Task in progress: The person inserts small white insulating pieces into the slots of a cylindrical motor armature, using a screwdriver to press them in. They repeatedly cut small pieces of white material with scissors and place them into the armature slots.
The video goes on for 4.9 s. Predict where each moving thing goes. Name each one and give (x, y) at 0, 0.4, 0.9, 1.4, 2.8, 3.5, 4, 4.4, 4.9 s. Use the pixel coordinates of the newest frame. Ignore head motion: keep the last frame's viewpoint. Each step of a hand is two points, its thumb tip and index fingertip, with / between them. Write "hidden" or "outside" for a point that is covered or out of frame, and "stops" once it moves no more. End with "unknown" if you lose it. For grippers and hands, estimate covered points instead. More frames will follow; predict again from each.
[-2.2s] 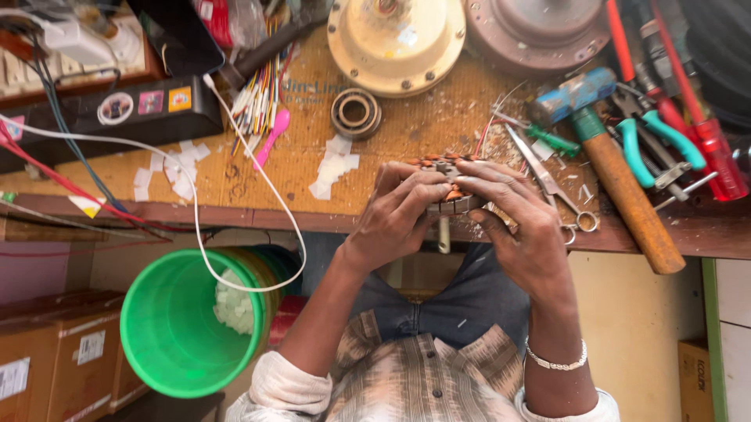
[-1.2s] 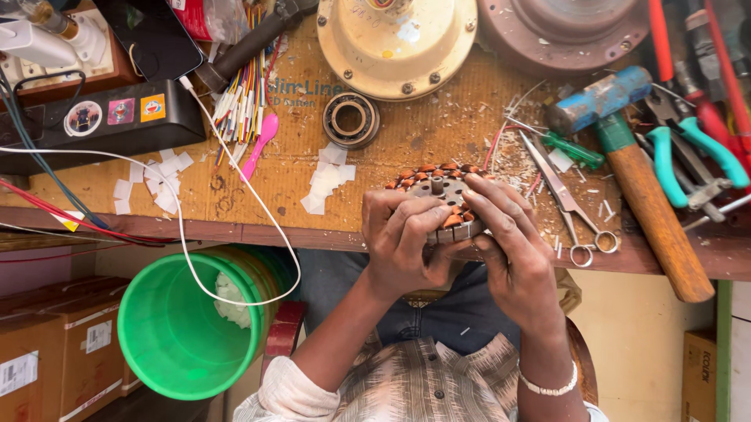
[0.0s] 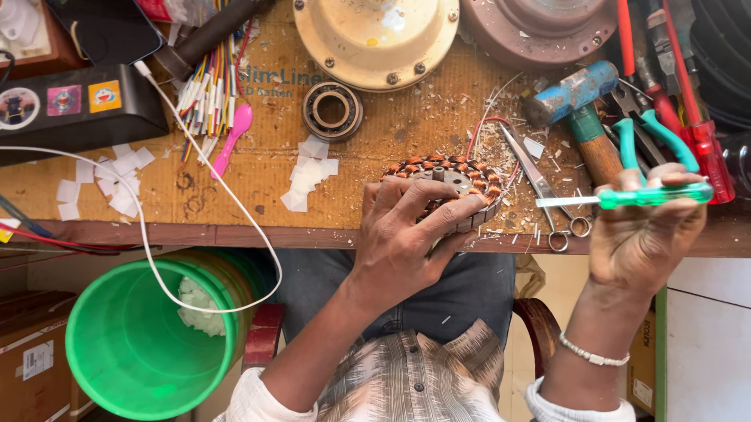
copper-wound motor armature: (446, 191) (445, 191) (438, 191) (441, 186) (444, 191) (449, 190) (444, 180) (450, 181) (442, 176)
green-handled screwdriver: (628, 198) (596, 240) (650, 252) (602, 246) (510, 235) (534, 208) (536, 252) (526, 214) (501, 222)
left hand: (467, 238)/(478, 201) (468, 237)/(474, 202) (462, 280)/(472, 186) (460, 266)/(483, 156) (434, 211)/(438, 177) (438, 206)/(443, 173) (439, 196)/(439, 160) (442, 203)/(445, 169) (430, 193)/(460, 147)
right hand: (681, 201)/(668, 178) (603, 253)/(582, 210) (646, 261)/(596, 247) (639, 289)/(626, 214) (496, 245)/(506, 213) (564, 242)/(515, 193) (540, 268)/(521, 235) (527, 231)/(524, 199) (498, 238)/(500, 205)

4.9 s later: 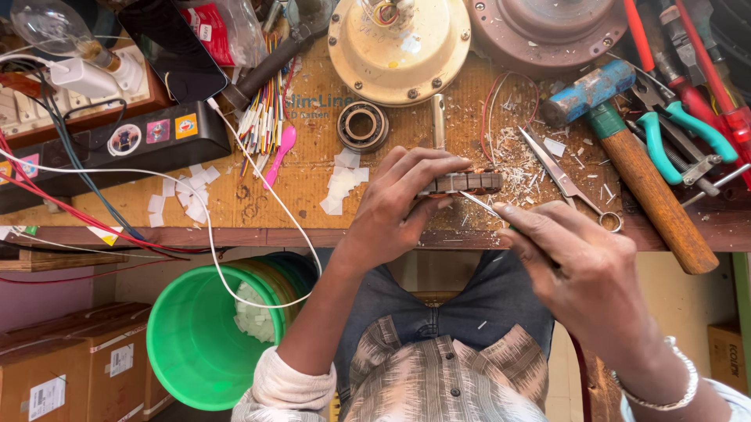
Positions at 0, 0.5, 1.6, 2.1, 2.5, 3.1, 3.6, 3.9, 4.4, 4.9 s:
copper-wound motor armature: (453, 183) (450, 187) (455, 176) (433, 192) (429, 202) (431, 204) (434, 207) (444, 204) (440, 209) (438, 220)
green-handled screwdriver: (507, 220) (495, 219) (503, 182) (489, 210) (483, 261) (488, 269) (479, 264) (476, 269) (539, 297) (555, 262)
left hand: (445, 200)/(465, 156) (444, 202)/(461, 166) (453, 231)/(446, 158) (455, 252)/(423, 137) (459, 252)/(412, 162) (458, 265)/(428, 165) (460, 267)/(430, 165) (471, 259)/(432, 164) (456, 271)/(443, 172) (454, 270)/(447, 167)
right hand: (506, 235)/(504, 205) (501, 230)/(495, 205) (531, 169)/(498, 163) (507, 203)/(485, 188) (464, 253)/(464, 228) (473, 263)/(469, 233) (469, 257)/(466, 231) (470, 270)/(474, 243) (526, 282)/(531, 259) (554, 256)/(556, 237)

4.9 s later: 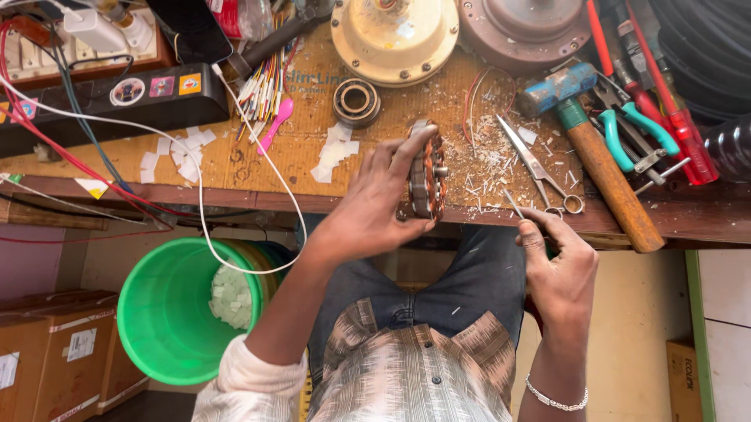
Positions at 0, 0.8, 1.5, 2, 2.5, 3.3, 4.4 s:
copper-wound motor armature: (425, 173) (453, 178) (455, 176) (454, 177) (454, 164) (445, 164) (420, 149)
green-handled screwdriver: (524, 220) (498, 173) hidden hidden (483, 180) stops
left hand: (437, 225)/(435, 121) (444, 196)/(453, 125) (453, 190)/(471, 149) (462, 195)/(465, 149) (463, 176)/(460, 144) (449, 173)/(442, 138) (347, 182)/(337, 149)
right hand: (524, 222)/(527, 207) (502, 186)/(513, 162) (485, 183)/(475, 177) (477, 174)/(485, 177) (478, 166)/(484, 168) (463, 163)/(468, 164) (556, 208)/(568, 190)

